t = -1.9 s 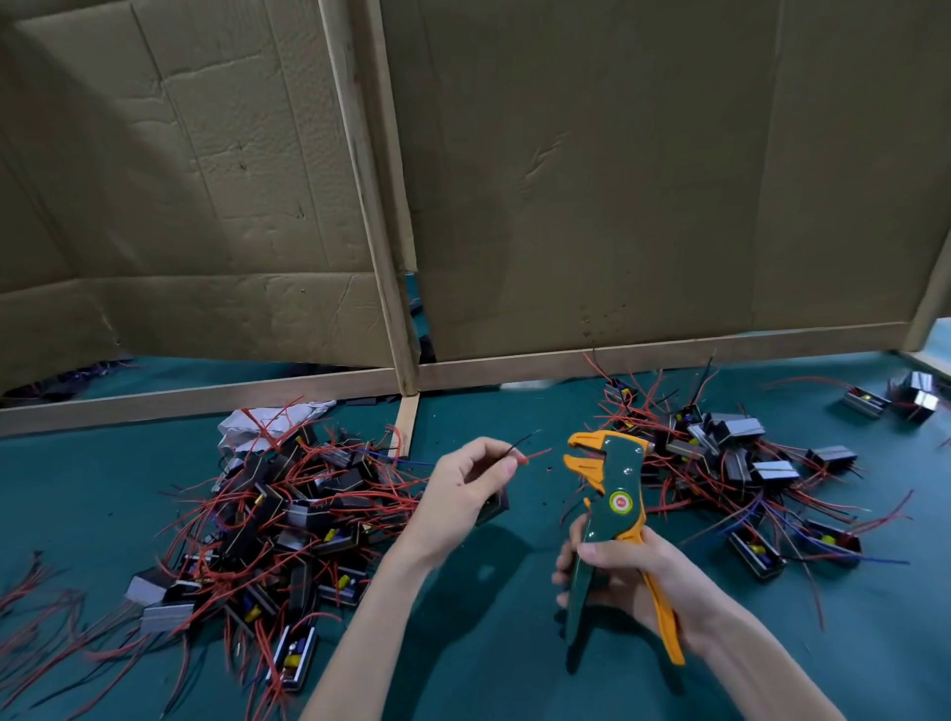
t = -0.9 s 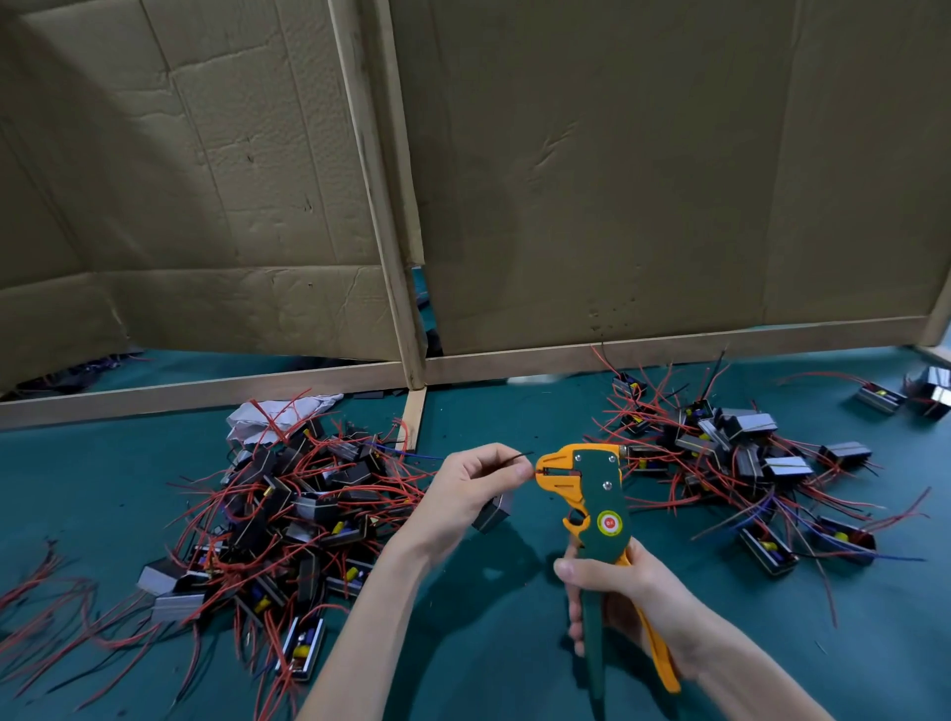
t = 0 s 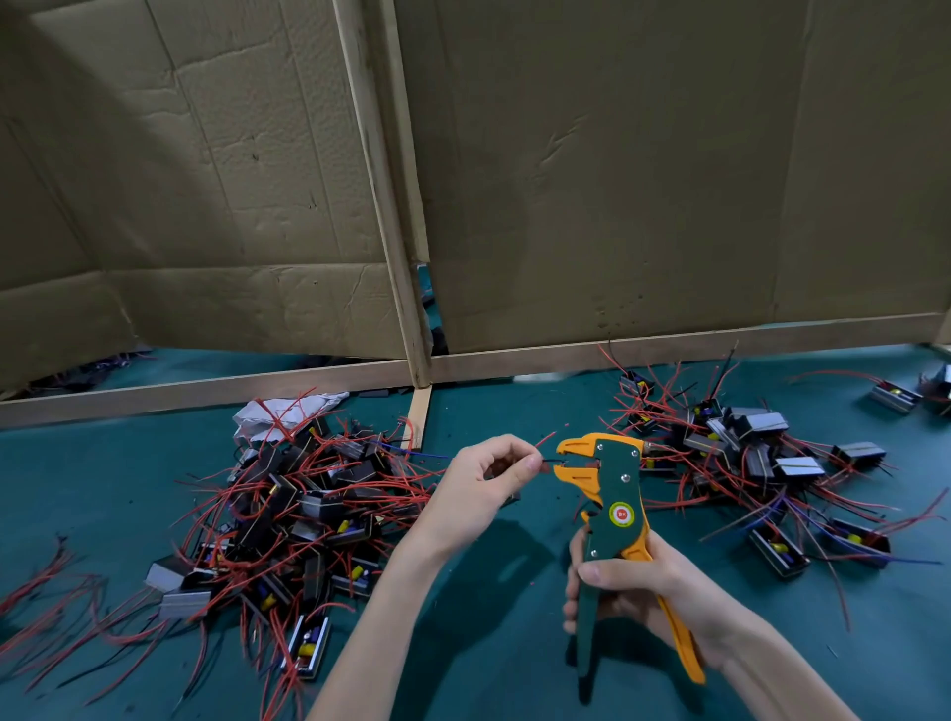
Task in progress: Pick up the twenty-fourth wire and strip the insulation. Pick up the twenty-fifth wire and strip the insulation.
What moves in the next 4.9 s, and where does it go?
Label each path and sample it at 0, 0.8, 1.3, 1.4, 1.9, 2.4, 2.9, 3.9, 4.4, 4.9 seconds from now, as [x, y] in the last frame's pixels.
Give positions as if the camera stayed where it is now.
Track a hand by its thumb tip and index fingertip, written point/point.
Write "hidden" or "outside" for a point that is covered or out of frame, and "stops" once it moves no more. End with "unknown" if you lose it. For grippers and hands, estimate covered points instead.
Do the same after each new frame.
green and orange wire stripper: [620, 516] [601, 535] [616, 514] [615, 515] [620, 506] [617, 509] [618, 508] [662, 492] [639, 493] [619, 506]
small black module with wires: [508, 497] [487, 513] hidden hidden hidden hidden hidden hidden hidden hidden
small black module with wires: hidden hidden hidden hidden hidden hidden hidden [520, 544] [521, 541] [491, 503]
left hand: [539, 457]/[547, 473] [527, 476]/[530, 490] [538, 409]/[548, 412] [592, 376]/[599, 375] [542, 396]/[575, 384] [311, 443]/[301, 422] [282, 424]/[285, 414] [450, 501]/[479, 505] [537, 507]/[534, 489] [531, 467]/[530, 464]
right hand: [574, 589]/[572, 574] [536, 598]/[556, 599] [552, 559]/[550, 551] [558, 559]/[549, 558] [571, 550]/[564, 542] [568, 551]/[557, 545] [570, 549]/[558, 542] [605, 515]/[593, 510] [591, 532]/[578, 525] [582, 570]/[565, 557]

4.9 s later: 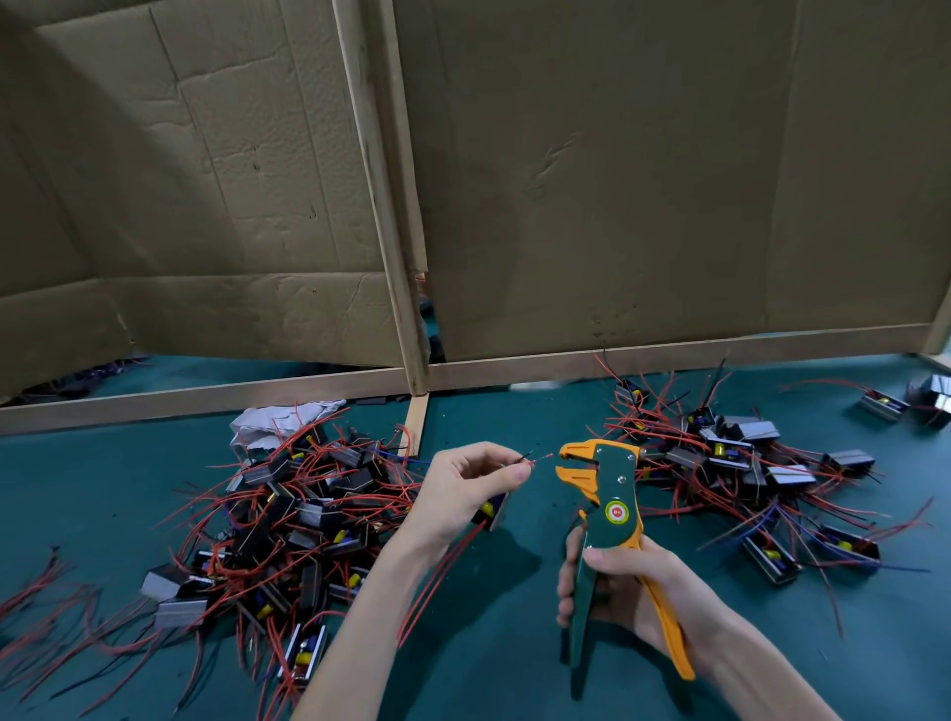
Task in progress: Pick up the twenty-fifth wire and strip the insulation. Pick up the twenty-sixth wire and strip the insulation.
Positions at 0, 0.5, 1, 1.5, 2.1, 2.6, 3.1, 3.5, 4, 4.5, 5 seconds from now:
green and orange wire stripper: [615, 513] [612, 523] [607, 531] [632, 504] [608, 527] [596, 533] [632, 511] [628, 512] [613, 516] stops
small black module with wires: [489, 510] [488, 519] [486, 520] [490, 497] [492, 514] [494, 527] [565, 395] [697, 411] stops
left hand: [528, 474]/[528, 471] [535, 482]/[536, 484] [529, 479]/[528, 483] [502, 446]/[506, 474] [534, 472]/[536, 494] [518, 480]/[519, 509] [541, 343]/[559, 358] [633, 418]/[665, 385] [387, 447]/[375, 439] [392, 430]/[407, 432] [423, 471]/[410, 447]
right hand: [580, 576]/[562, 563] [569, 588]/[560, 581] [544, 582]/[568, 600] [584, 566]/[573, 554] [576, 608]/[566, 592] [534, 604]/[566, 617] [580, 551]/[570, 537] [579, 555]/[570, 541] [567, 570]/[560, 556] stops

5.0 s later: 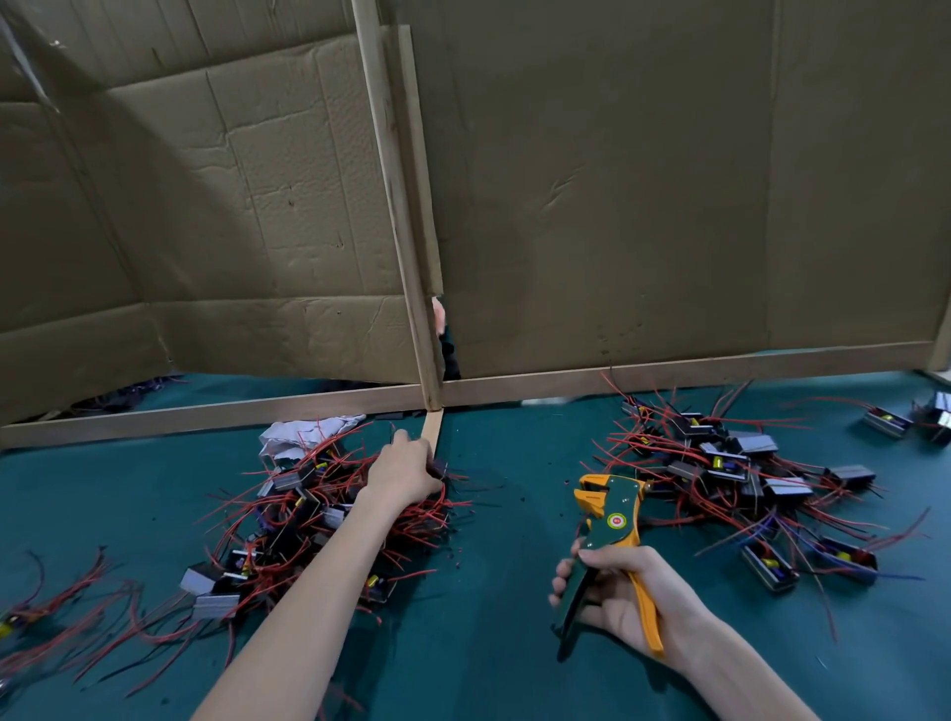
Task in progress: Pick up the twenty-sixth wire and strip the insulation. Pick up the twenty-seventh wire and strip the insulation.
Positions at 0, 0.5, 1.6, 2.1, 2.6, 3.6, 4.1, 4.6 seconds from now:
green and orange wire stripper: [615, 522] [617, 520] [601, 530] [603, 532] [597, 544] [610, 530] [610, 537] [628, 512]
small black module with wires: [435, 470] [450, 398] [509, 486] [510, 489] [504, 490] [513, 486] [506, 487] [498, 460]
left hand: [438, 482]/[427, 460] [467, 407]/[441, 386] [535, 479]/[533, 487] [541, 482]/[538, 494] [530, 492]/[528, 498] [546, 481]/[549, 487] [540, 484]/[543, 492] [519, 462]/[525, 430]
right hand: [574, 569]/[567, 557] [575, 567]/[569, 554] [564, 601]/[553, 583] [567, 606]/[558, 589] [541, 595]/[562, 606] [576, 600]/[564, 589] [555, 587]/[573, 603] [575, 568]/[567, 548]

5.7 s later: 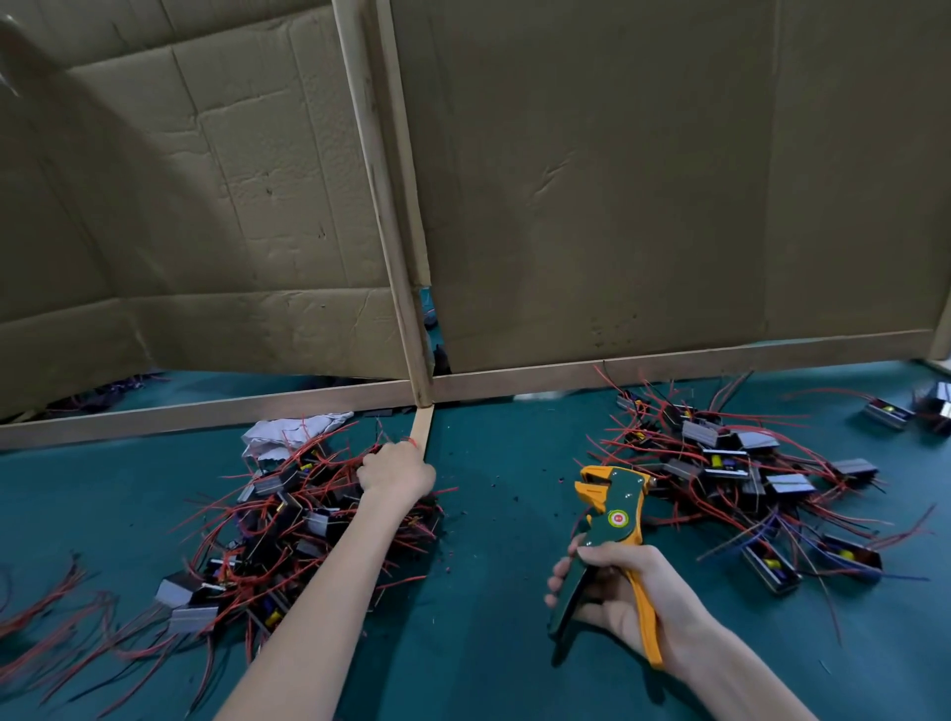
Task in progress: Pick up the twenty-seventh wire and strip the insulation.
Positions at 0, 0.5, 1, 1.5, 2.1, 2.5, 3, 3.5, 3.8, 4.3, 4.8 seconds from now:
green and orange wire stripper: [617, 519] [618, 517] [612, 522] [601, 527] [602, 530] [601, 532] [602, 535] [612, 524] [604, 529] [614, 523] [644, 505]
small black module with wires: hidden [505, 504] [510, 506] [504, 475] [508, 489] [510, 490] [511, 498] [506, 477] [515, 481] [517, 485] [543, 441]
left hand: [415, 468]/[406, 460] [513, 508]/[514, 503] [515, 505]/[513, 497] [508, 482]/[520, 469] [507, 487]/[532, 475] [499, 485]/[533, 476] [506, 490]/[535, 482] [502, 473]/[525, 467] [512, 477]/[536, 470] [512, 482]/[536, 482] [537, 450]/[557, 448]
right hand: [573, 566]/[565, 557] [574, 562]/[563, 554] [569, 570]/[559, 566] [561, 594]/[548, 579] [560, 596]/[552, 584] [563, 603]/[551, 588] [553, 593]/[564, 602] [561, 590]/[553, 571] [559, 601]/[553, 582] [547, 587]/[580, 604] [588, 536]/[580, 529]

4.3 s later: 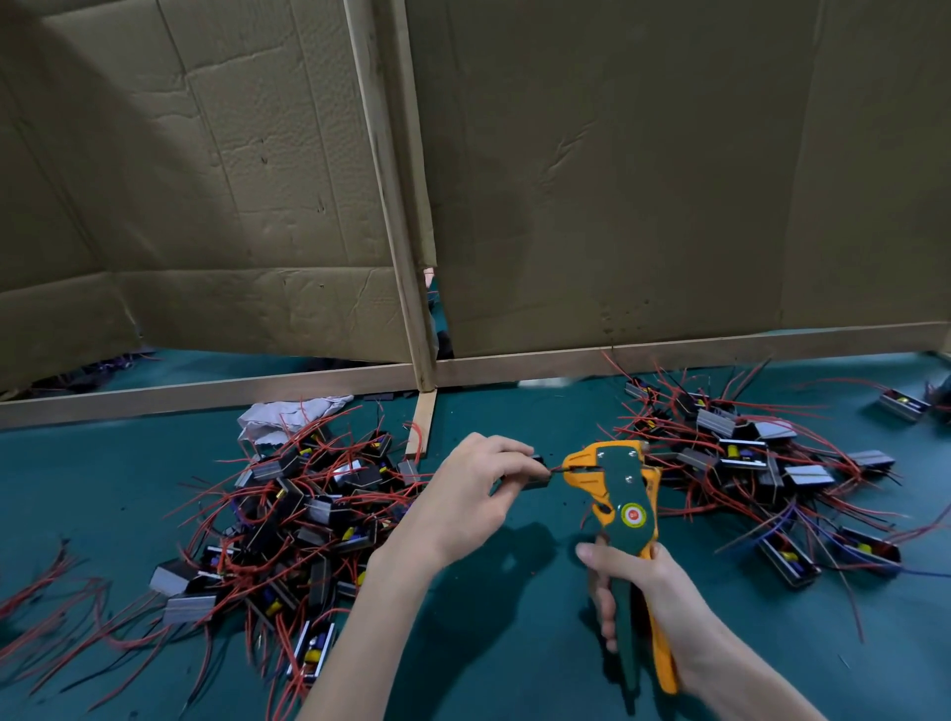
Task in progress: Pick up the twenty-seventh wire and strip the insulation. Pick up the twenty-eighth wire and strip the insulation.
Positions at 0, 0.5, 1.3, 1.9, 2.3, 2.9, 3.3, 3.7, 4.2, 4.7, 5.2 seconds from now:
green and orange wire stripper: [633, 516] [664, 497] [638, 508] [645, 506] [648, 505] [633, 511] [617, 526] [616, 530] [621, 532] [634, 511] [619, 521]
small black module with wires: [533, 476] [560, 430] hidden hidden hidden hidden hidden hidden hidden hidden hidden
small black module with wires: [409, 470] [409, 470] [446, 453] [475, 439] [522, 519] [513, 506] [510, 481] [509, 487] [506, 485] [513, 508] [511, 505]
left hand: [524, 471]/[550, 472] [551, 438]/[572, 437] [420, 458]/[401, 443] [464, 421]/[461, 426] [506, 483]/[506, 480] [528, 486]/[531, 486] [541, 478]/[542, 485] [544, 488]/[546, 494] [539, 484]/[541, 491] [527, 480]/[546, 477] [532, 479]/[539, 472]
right hand: [563, 581]/[596, 598] [605, 528]/[595, 520] [588, 551]/[579, 542] [592, 540]/[584, 538] [595, 539]/[585, 538] [582, 562]/[576, 555] [575, 594]/[567, 581] [577, 602]/[569, 587] [565, 593]/[580, 598] [581, 564]/[575, 554] [578, 587]/[572, 580]

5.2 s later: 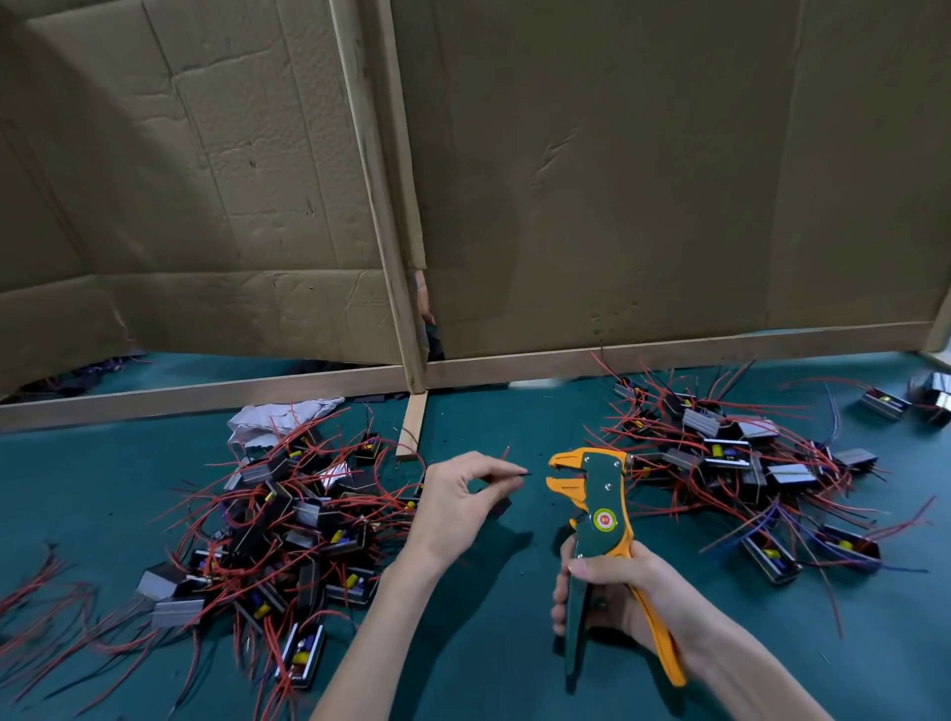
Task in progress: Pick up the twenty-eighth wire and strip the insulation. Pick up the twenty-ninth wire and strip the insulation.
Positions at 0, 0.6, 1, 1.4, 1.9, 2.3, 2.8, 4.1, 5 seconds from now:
green and orange wire stripper: [603, 520] [600, 530] [600, 524] [602, 517] [601, 521] [593, 508] [597, 520] [599, 537] [623, 516]
small black module with wires: [415, 498] [415, 498] [415, 498] [415, 498] [415, 498] [431, 500] [452, 503] [467, 549] [469, 507]
left hand: [519, 480]/[527, 472] [532, 490]/[535, 488] [531, 491]/[534, 494] [534, 418]/[537, 416] [606, 444]/[621, 434] [435, 452]/[430, 438] [466, 447]/[465, 445] [516, 486]/[519, 494] [510, 463]/[525, 456]
right hand: [563, 585]/[558, 579] [557, 593]/[562, 596] [542, 575]/[574, 606] [568, 571]/[550, 563] [570, 570]/[549, 556] [560, 560]/[544, 547] [567, 583]/[545, 565] [560, 629]/[544, 597] [559, 595]/[552, 561]

